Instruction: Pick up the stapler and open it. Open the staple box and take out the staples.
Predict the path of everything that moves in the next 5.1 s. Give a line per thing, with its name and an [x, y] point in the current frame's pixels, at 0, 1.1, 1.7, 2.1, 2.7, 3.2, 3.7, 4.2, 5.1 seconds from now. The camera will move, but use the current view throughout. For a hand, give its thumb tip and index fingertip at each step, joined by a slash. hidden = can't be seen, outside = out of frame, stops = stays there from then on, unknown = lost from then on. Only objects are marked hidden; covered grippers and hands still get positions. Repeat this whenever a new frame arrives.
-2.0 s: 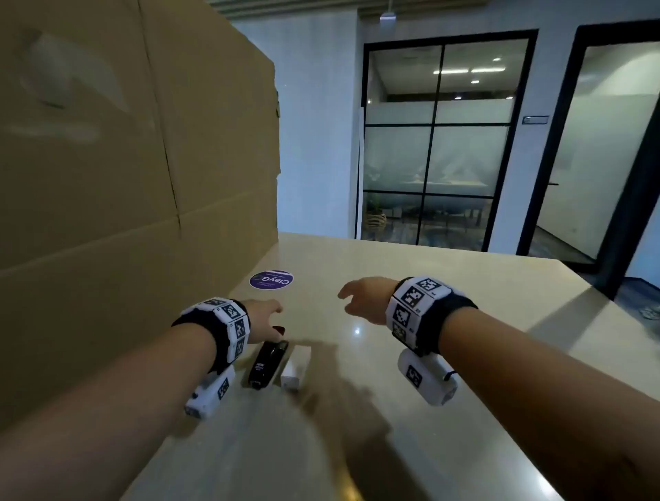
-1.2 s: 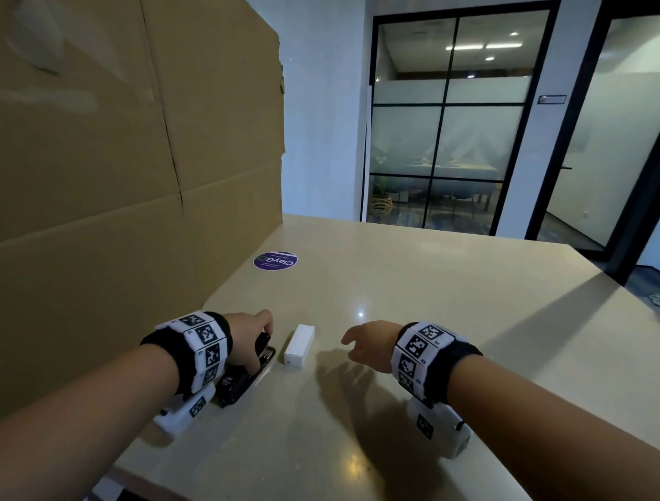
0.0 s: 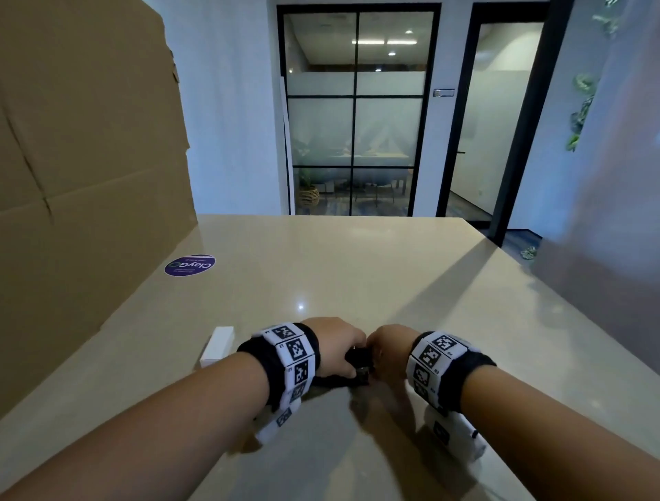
black stapler: [345, 370] [320, 372] [310, 374] [326, 366] stops
small white staple box: [218, 346] hidden [219, 347] [282, 335] [342, 329] [336, 332] [334, 331] [340, 332] [340, 333]
left hand: [356, 373]/[359, 354] [265, 384]/[270, 366] [236, 350]/[208, 341] [272, 343]/[285, 325] [340, 346]/[349, 330] [332, 338]/[336, 333] [338, 333]/[339, 317] [341, 332]/[341, 304] [335, 319]/[345, 309]
right hand: [371, 376]/[374, 367] [383, 375]/[383, 366] [382, 378]/[383, 370] [384, 352]/[375, 348] [346, 334]/[341, 317] [339, 322]/[339, 312] [331, 330]/[344, 319] [336, 324]/[341, 315] [340, 318]/[344, 308]

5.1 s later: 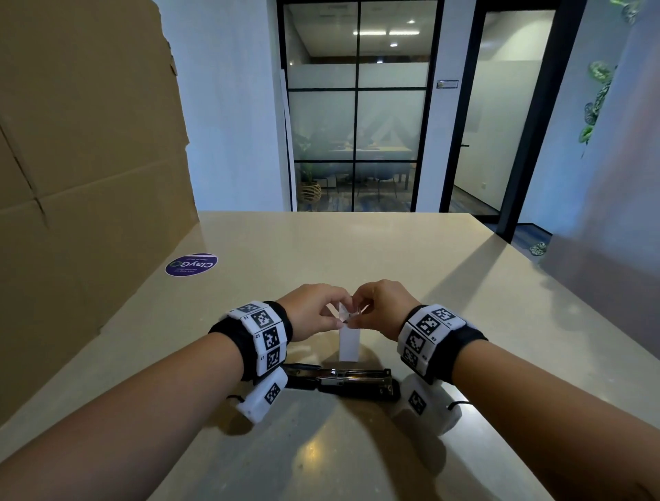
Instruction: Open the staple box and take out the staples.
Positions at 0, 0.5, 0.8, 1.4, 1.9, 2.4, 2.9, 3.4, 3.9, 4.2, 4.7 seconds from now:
left hand: [343, 323]/[353, 312] [345, 326]/[339, 317] [346, 326]/[345, 315] [347, 329]/[345, 311] stops
right hand: [348, 322]/[352, 311] [353, 315]/[354, 314] [352, 320]/[340, 324] [350, 324]/[341, 314] [348, 318]/[353, 311] [357, 297]/[352, 288] [351, 314]/[347, 310] [352, 305]/[351, 298] [356, 296]/[351, 290] [369, 276]/[354, 280] [358, 294]/[358, 298]

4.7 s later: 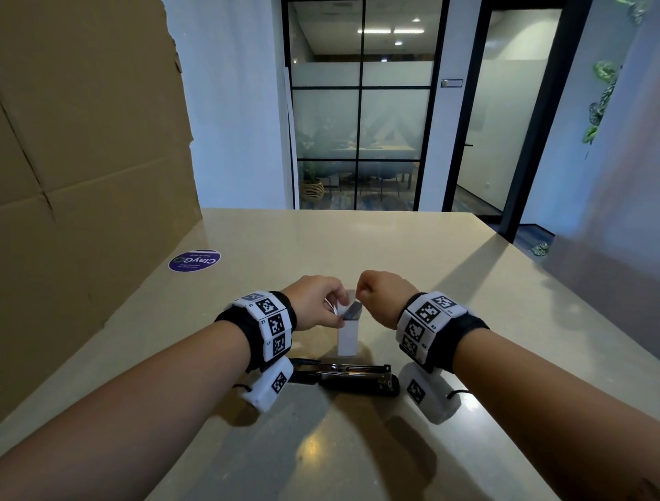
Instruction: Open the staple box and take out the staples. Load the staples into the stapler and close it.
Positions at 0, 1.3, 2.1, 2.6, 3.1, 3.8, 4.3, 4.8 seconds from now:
left hand: [346, 324]/[346, 305] [345, 328]/[347, 304] [340, 315]/[341, 311] [340, 314]/[336, 306] [345, 316]/[343, 304] [340, 319]/[343, 305] [315, 350]/[317, 338] [296, 384]/[305, 367]
right hand: [359, 291]/[359, 295] [342, 317]/[345, 304] [354, 312]/[350, 313] [344, 307]/[353, 309] [352, 308]/[352, 311] [350, 335]/[355, 320] [347, 340]/[346, 325] [362, 344]/[363, 342]

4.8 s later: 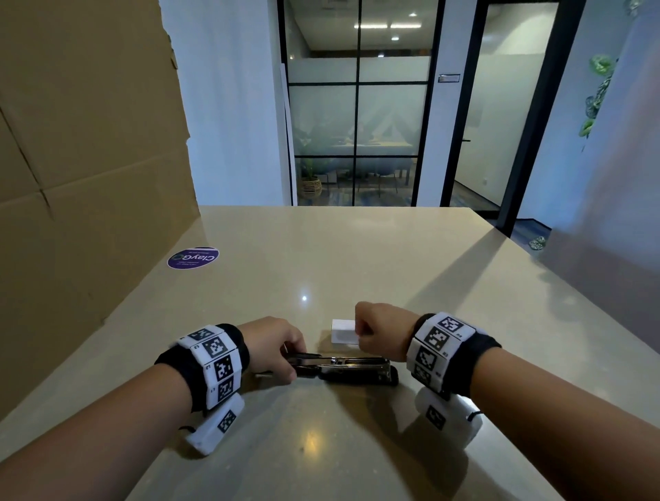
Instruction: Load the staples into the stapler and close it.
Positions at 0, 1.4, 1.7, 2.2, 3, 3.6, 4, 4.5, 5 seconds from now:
black stapler: [330, 368] [324, 367] [324, 367] [328, 367] [357, 365] [367, 371] [364, 361] [341, 364] [264, 352]
small white staple box: [346, 332] [346, 332] [346, 332] [346, 332] hidden hidden [362, 334] [315, 342] [230, 344]
left hand: [297, 377]/[305, 361] [298, 376]/[305, 363] [297, 375]/[305, 362] [279, 379]/[291, 360] [376, 358]/[376, 337] [381, 367]/[382, 350] [348, 330]/[370, 326] [317, 340]/[318, 320] [233, 344]/[233, 326]
right hand: [362, 337]/[362, 335] [354, 367]/[349, 355] [353, 369]/[349, 355] [382, 368]/[375, 354] [382, 372]/[383, 356] [382, 374]/[380, 353] [391, 341]/[374, 324] [349, 366]/[340, 340] [278, 362]/[272, 332]

